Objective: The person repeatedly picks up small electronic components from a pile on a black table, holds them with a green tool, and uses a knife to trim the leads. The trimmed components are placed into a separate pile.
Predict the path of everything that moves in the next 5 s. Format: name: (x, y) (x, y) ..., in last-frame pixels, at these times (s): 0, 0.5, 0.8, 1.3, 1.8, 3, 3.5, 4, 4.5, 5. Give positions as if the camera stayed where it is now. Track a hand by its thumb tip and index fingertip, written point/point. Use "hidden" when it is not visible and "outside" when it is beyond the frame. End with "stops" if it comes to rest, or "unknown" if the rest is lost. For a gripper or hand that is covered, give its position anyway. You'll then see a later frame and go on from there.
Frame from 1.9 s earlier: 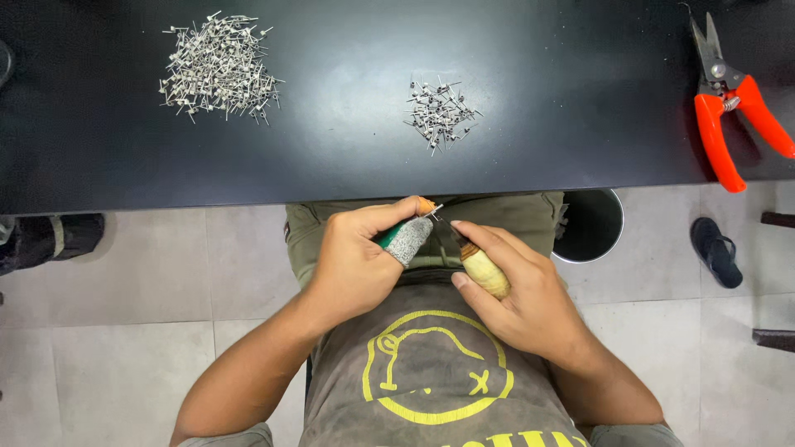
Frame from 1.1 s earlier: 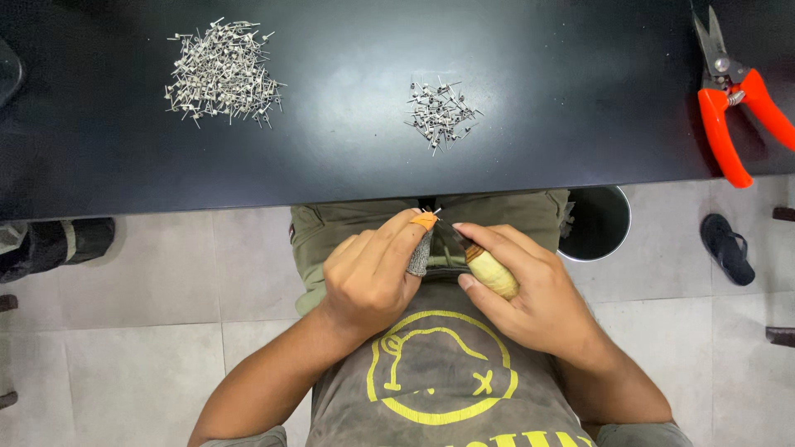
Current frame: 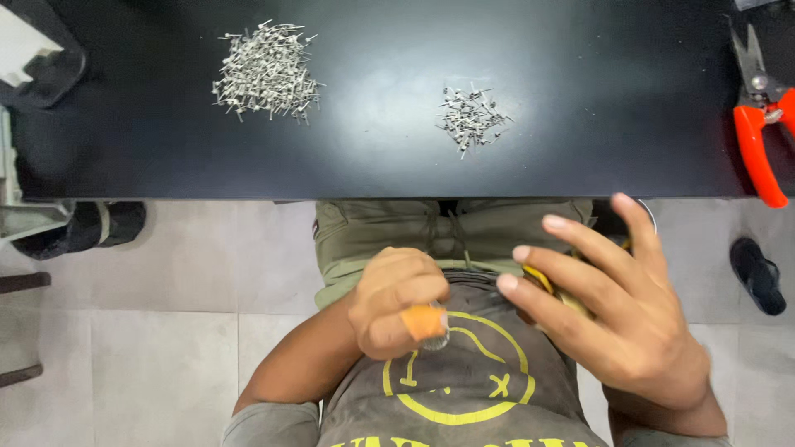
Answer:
knife tool with yellow tape-wrapped handle: (556, 293) (538, 319) (533, 303) (531, 307) (629, 105) (629, 105) (629, 105) (629, 105) (629, 105) (544, 112)
green-handled holding tool: hidden hidden hidden hidden (431, 253) (463, 261) (466, 262) (459, 252) (237, 121) (324, 192)
red-handled snips: (768, 115) (768, 115) (768, 115) (768, 115) (768, 115) (518, 240) (519, 243) (573, 240) (715, 116) (734, 119)
left hand: (438, 317)/(443, 306) (431, 340)/(431, 346) (434, 334)/(432, 337) (433, 335)/(433, 337) (430, 224)/(427, 188) (460, 208)/(472, 210) (464, 206)/(473, 210) (451, 193)/(463, 194) (274, 87)/(255, 77) (344, 187)/(328, 143)
right hand: (523, 290)/(512, 280) (523, 320)/(491, 311) (525, 314)/(498, 293) (525, 313)/(492, 301) (725, 109)/(727, 43) (503, 277)/(512, 206) (506, 277)/(514, 207) (547, 260)/(567, 193) (704, 64)/(738, 7) (515, 150)/(532, 69)

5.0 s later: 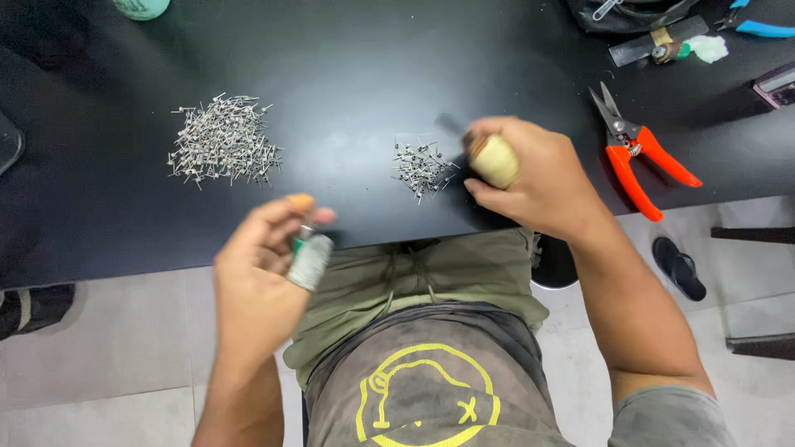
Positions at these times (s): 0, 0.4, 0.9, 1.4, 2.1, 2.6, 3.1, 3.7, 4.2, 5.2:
knife tool with yellow tape-wrapped handle: (489, 156) (455, 184) (540, 240) (507, 263) (471, 296) stops
green-handled holding tool: (298, 246) (378, 277) (398, 286) (422, 296) (386, 277) hidden hidden (380, 271) (384, 274) (388, 288)
small electronic component with leads: hidden hidden (475, 252) (453, 250) (425, 247) (422, 243) (416, 247) (416, 245) (418, 244) (415, 257)
left hand: (318, 238)/(299, 199) (405, 270)/(402, 238) (444, 271)/(464, 262) (438, 273)/(461, 260) (426, 267)/(427, 242) (389, 252)/(412, 233) (408, 266)/(423, 250) (411, 263)/(416, 239) (411, 260)/(415, 237) (403, 268)/(411, 252)
right hand: (468, 188)/(473, 121) (454, 186)/(447, 170) (488, 249)/(513, 215) (462, 267)/(482, 235) (452, 303)/(447, 256) (449, 299)/(444, 255) (445, 297)/(439, 257) (451, 305)/(443, 258) stops

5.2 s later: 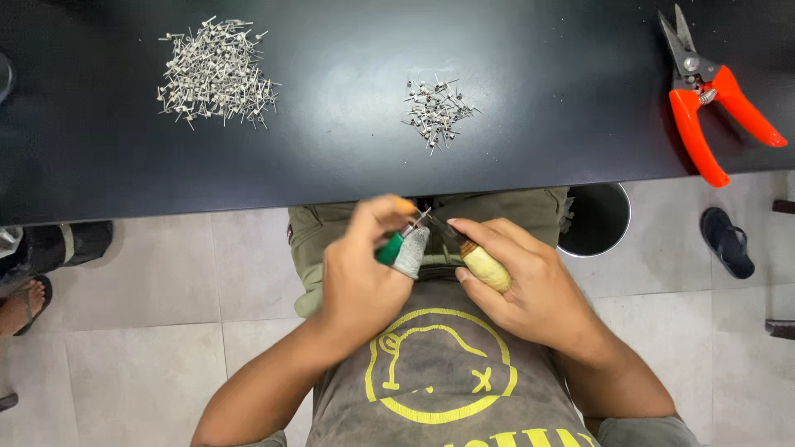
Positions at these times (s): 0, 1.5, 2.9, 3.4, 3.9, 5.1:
knife tool with yellow tape-wrapped handle: (481, 262) (509, 317) (511, 94) (577, 76) (525, 220) (474, 265)
green-handled holding tool: (391, 248) (412, 340) (214, 139) (388, 227) (426, 255) hidden
small electronic component with leads: (424, 216) (421, 351) hidden hidden hidden hidden
small electronic component with leads: hidden hidden hidden hidden (468, 232) (430, 205)
left hand: (409, 228)/(419, 211) (406, 351)/(406, 357) (244, 106)/(211, 79) (417, 212)/(425, 184) (443, 247)/(467, 226) (419, 221)/(422, 203)
right hand: (462, 272)/(454, 222) (491, 321)/(464, 320) (491, 111)/(492, 78) (495, 118)/(522, 80) (463, 243)/(483, 203) (453, 269)/(452, 219)

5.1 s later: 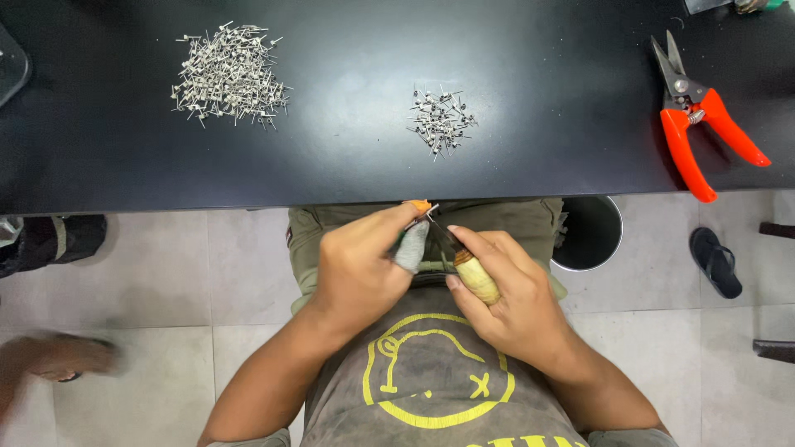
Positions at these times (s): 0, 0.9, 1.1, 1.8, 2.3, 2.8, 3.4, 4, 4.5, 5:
knife tool with yellow tape-wrapped handle: (472, 272) (471, 271) (470, 269) (475, 270) (479, 270) (484, 268) (477, 267) (475, 269) (466, 273) (512, 306)
green-handled holding tool: hidden hidden (382, 237) (383, 241) hidden hidden hidden (392, 257) hidden hidden
small electronic component with leads: (431, 212) (427, 211) (424, 212) (423, 212) (425, 215) (415, 211) (423, 217) (415, 223) (419, 272) (425, 341)
left hand: (420, 227)/(424, 210) (400, 226)/(421, 209) (417, 226)/(427, 207) (418, 234)/(426, 207) (410, 234)/(426, 230) (400, 225)/(412, 225) (406, 237)/(420, 229) (411, 244)/(394, 211) (408, 229)/(413, 219) (416, 341)/(403, 342)
right hand: (451, 276)/(452, 227) (450, 271)/(450, 226) (451, 272)/(449, 226) (456, 279)/(451, 232) (455, 280)/(453, 231) (459, 276)/(456, 228) (457, 280)/(448, 232) (459, 278)/(448, 232) (462, 273)/(446, 230) (494, 310)/(468, 302)

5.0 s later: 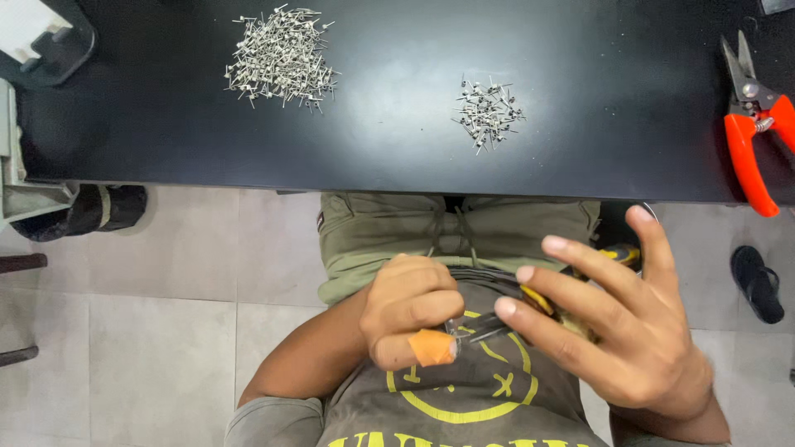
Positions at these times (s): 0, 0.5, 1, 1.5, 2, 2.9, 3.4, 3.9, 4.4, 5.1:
knife tool with yellow tape-wrapped handle: (553, 309) (546, 319) (619, 134) (552, 108) (609, 154) (512, 267) (516, 268) (512, 260) (512, 266) (513, 267)
green-handled holding tool: hidden hidden (305, 167) (320, 155) (360, 184) (427, 231) (429, 231) (414, 229) (419, 232) (427, 238)
left hand: (451, 335)/(437, 334) (445, 333)/(439, 340) (319, 152)/(310, 108) (344, 128)/(319, 79) (479, 207)/(494, 190) (460, 221)/(464, 198) (463, 224)/(467, 200) (457, 224)/(471, 209) (453, 217)/(467, 204) (463, 231)/(474, 207)
right hand: (533, 311)/(506, 301) (529, 323)/(498, 313) (562, 155)/(635, 56) (535, 131)/(523, 103) (523, 172)/(551, 132) (485, 271)/(493, 220) (489, 271)/(494, 222) (488, 263)/(491, 218) (488, 273)/(491, 227) (491, 277)/(491, 227)

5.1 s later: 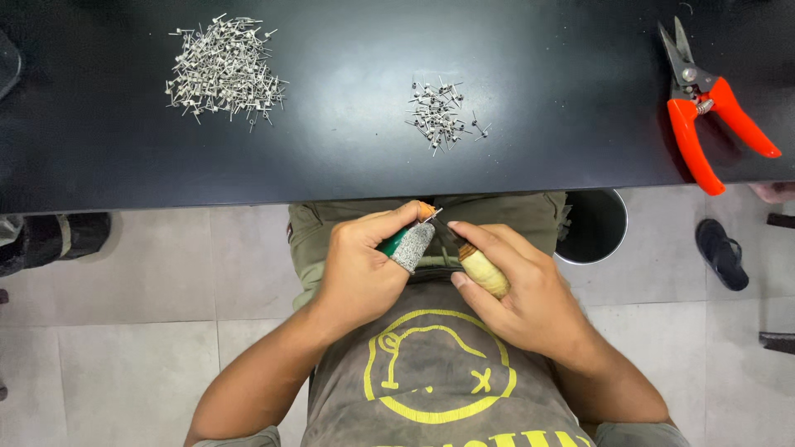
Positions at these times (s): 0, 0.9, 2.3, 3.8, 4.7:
knife tool with yellow tape-wrapped handle: (479, 266) (484, 270) (510, 325) (547, 112) (504, 228)
green-handled holding tool: (393, 243) (394, 255) (404, 353) (380, 233) (401, 240)
small electronic component with leads: (434, 215) (424, 223) (416, 358) hidden hidden
left hand: (428, 234)/(437, 209) (412, 238)/(411, 213) (409, 367)/(406, 376) (408, 227)/(407, 187) (445, 239)/(459, 222)
right hand: (460, 277)/(455, 227) (463, 278)/(454, 228) (503, 328)/(464, 326) (494, 140)/(497, 125) (468, 246)/(520, 165)

